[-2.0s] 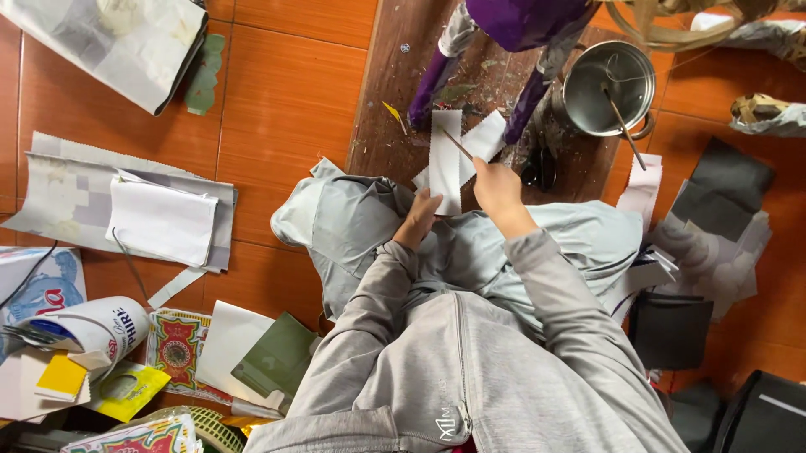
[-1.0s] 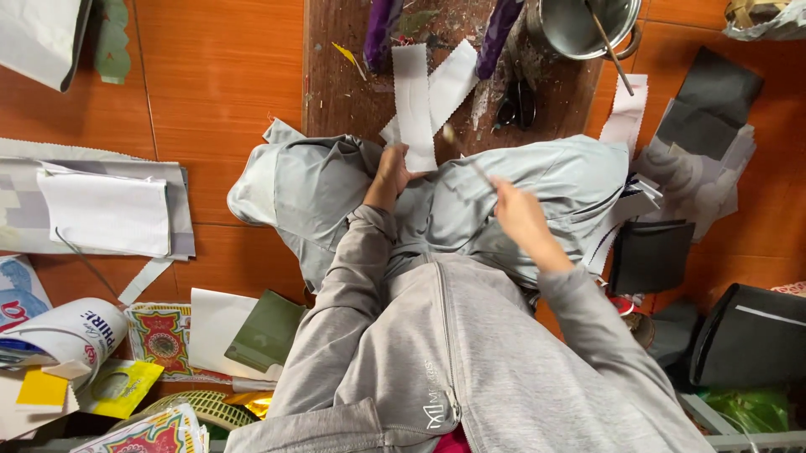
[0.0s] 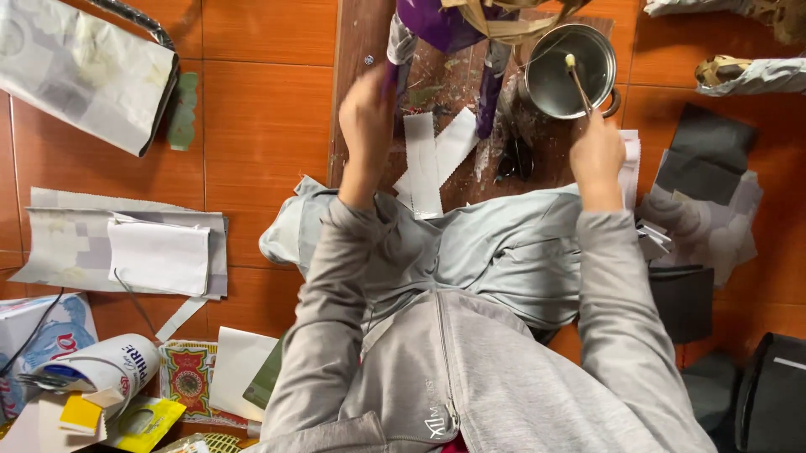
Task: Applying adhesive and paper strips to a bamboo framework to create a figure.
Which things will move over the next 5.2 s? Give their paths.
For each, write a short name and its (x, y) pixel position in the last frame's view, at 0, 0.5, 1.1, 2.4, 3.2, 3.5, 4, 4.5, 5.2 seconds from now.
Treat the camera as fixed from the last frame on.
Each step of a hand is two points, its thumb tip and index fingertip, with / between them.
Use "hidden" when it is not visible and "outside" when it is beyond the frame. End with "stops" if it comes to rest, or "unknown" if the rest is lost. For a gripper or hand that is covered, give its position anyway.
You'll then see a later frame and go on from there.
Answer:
wooden glue brush: (581, 91) (571, 136) stops
purple papered bamboo horse figure: (453, 19) (440, 10) (451, 12) outside outside stops
white-backed purple paper strip: (423, 165) (423, 165) (423, 165) (423, 165) (423, 165) (410, 170) (401, 193) (413, 228) (373, 164)
left hand: (392, 83)/(384, 67) (407, 46)/(385, 21) (415, 55)/outside (399, 63)/(381, 21) (383, 143)/(375, 139) (421, 206)/(398, 201) (414, 194)/(410, 192) (409, 182)/(412, 177) (344, 156)/(343, 132)
right hand: (587, 128)/(590, 111) (465, 69)/(481, 37) (488, 57)/(486, 45) (466, 74)/(481, 30) (489, 140)/(498, 120) (440, 188)/(435, 172) (443, 178)/(430, 164) (419, 184)/(416, 169) (421, 105)/(429, 97)

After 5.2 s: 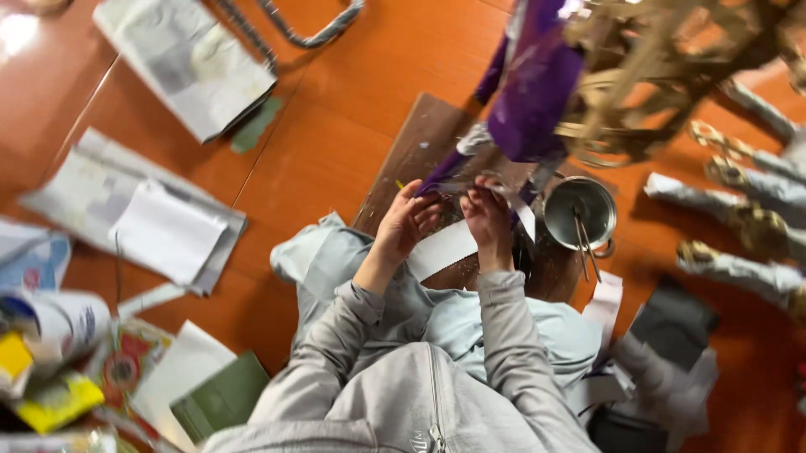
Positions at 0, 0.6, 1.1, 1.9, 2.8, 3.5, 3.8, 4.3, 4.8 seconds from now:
white-backed purple paper strip: (463, 187) (480, 173) (475, 176) (451, 156) (483, 171) (483, 169) (479, 167) (477, 169) hidden
left hand: (412, 198)/(418, 182) (475, 184)/(468, 149) (486, 186)/(472, 165) (449, 177)/(448, 168) (494, 182)/(479, 159) (490, 174)/(482, 165) (493, 182)/(484, 157) (482, 197)/(471, 145) (491, 179)/(505, 152)
right hand: (485, 189)/(494, 186) (496, 172)/(491, 164) (484, 185)/(486, 182) (475, 178)/(473, 170) (505, 181)/(508, 174) (475, 179)/(501, 163) (493, 170)/(494, 156) (488, 169)/(488, 144) (451, 179)/(452, 166)

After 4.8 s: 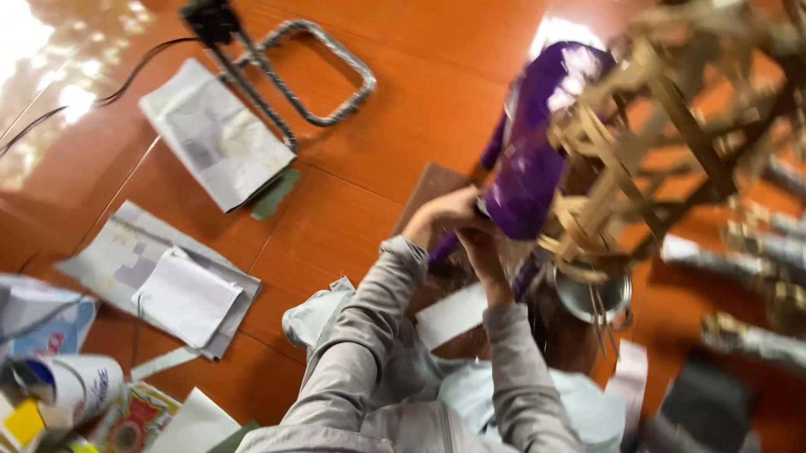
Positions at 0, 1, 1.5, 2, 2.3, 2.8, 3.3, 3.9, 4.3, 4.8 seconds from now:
wooden glue brush: (601, 331) (601, 331) (601, 331) (601, 331) (601, 331) (601, 331) (601, 331) (597, 310) (610, 311) (583, 316)
white-backed purple paper strip: (451, 316) (451, 316) (451, 316) (451, 316) (464, 338) (457, 333) stops
left hand: (495, 233)/(508, 208) (512, 208)/(507, 189) (521, 189)/(479, 157) (454, 322)/(446, 311) (448, 332)/(443, 320) (442, 337)/(432, 321) (443, 329)/(445, 321) (436, 331)/(445, 323) (436, 341)/(445, 327) (439, 337)/(445, 323)
right hand: (458, 230)/(459, 217) (451, 229)/(465, 214) (448, 237)/(466, 229) (459, 331)/(466, 328) (457, 356)/(464, 332) (454, 355)/(458, 328) (532, 324)/(542, 314) (590, 330)/(608, 321) (619, 329)/(625, 330) (593, 336)/(598, 330)

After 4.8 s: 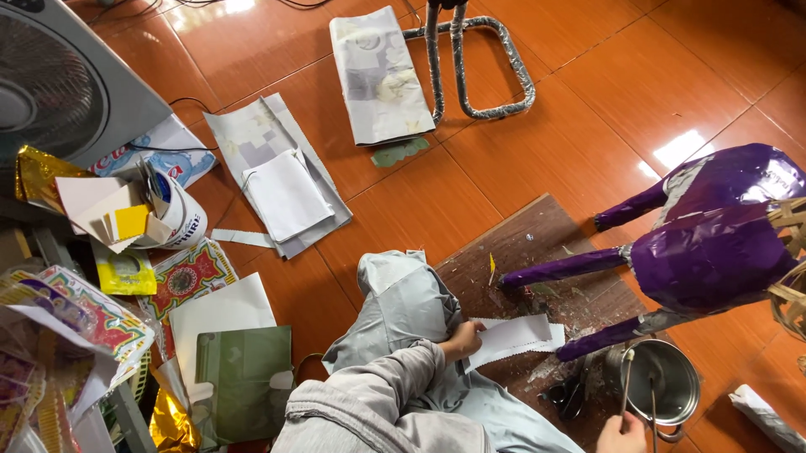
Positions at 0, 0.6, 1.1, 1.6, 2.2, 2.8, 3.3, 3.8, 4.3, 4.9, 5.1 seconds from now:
wooden glue brush: (626, 390) (609, 384) (632, 380) (643, 395) (532, 372) (549, 317) (537, 382) (563, 367) (598, 328) (679, 373) (679, 373)
white-backed purple paper strip: (511, 333) (508, 334) (506, 332) (498, 323) (504, 330) (524, 323) (539, 316) (545, 321) (547, 310) (593, 314) (636, 289)
left hand: (478, 337)/(489, 329) (475, 338)/(486, 328) (474, 336)/(485, 326) (476, 330)/(482, 322) (486, 341)/(490, 334) (484, 351)/(486, 350) (492, 338)/(500, 343) (496, 342)/(503, 349) (499, 323)/(506, 330) (530, 304)/(530, 318) (562, 292)/(577, 261)
right hand: (620, 415)/(626, 413) (595, 401)/(584, 395) (598, 388)/(603, 394) (614, 411)/(609, 402) (539, 402)/(534, 389) (540, 355)/(539, 342) (529, 425)/(528, 411) (542, 414)/(548, 399) (562, 374)/(578, 364) (558, 340)/(561, 323) (609, 303)/(613, 302)

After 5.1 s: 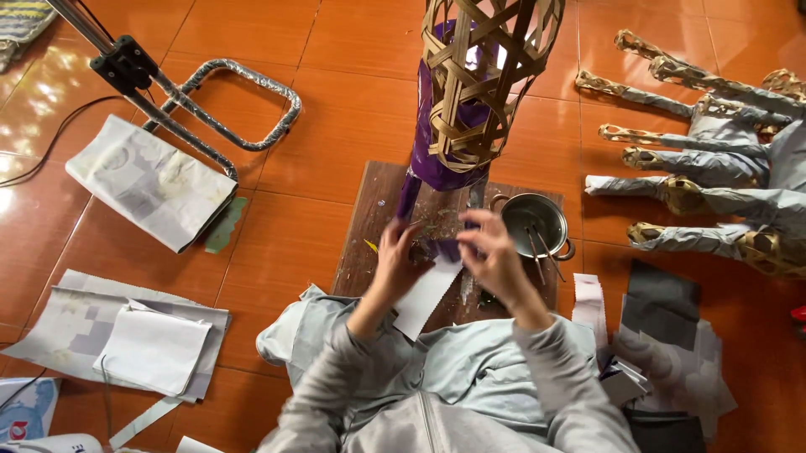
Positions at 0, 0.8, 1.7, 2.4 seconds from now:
left hand: (432, 258)/(420, 228) (426, 65)/(429, 49) (429, 62)/(438, 56) (411, 49)/(426, 45)
right hand: (461, 243)/(463, 241) (489, 70)/(481, 57) (517, 88)/(500, 87) (517, 73)/(508, 56)

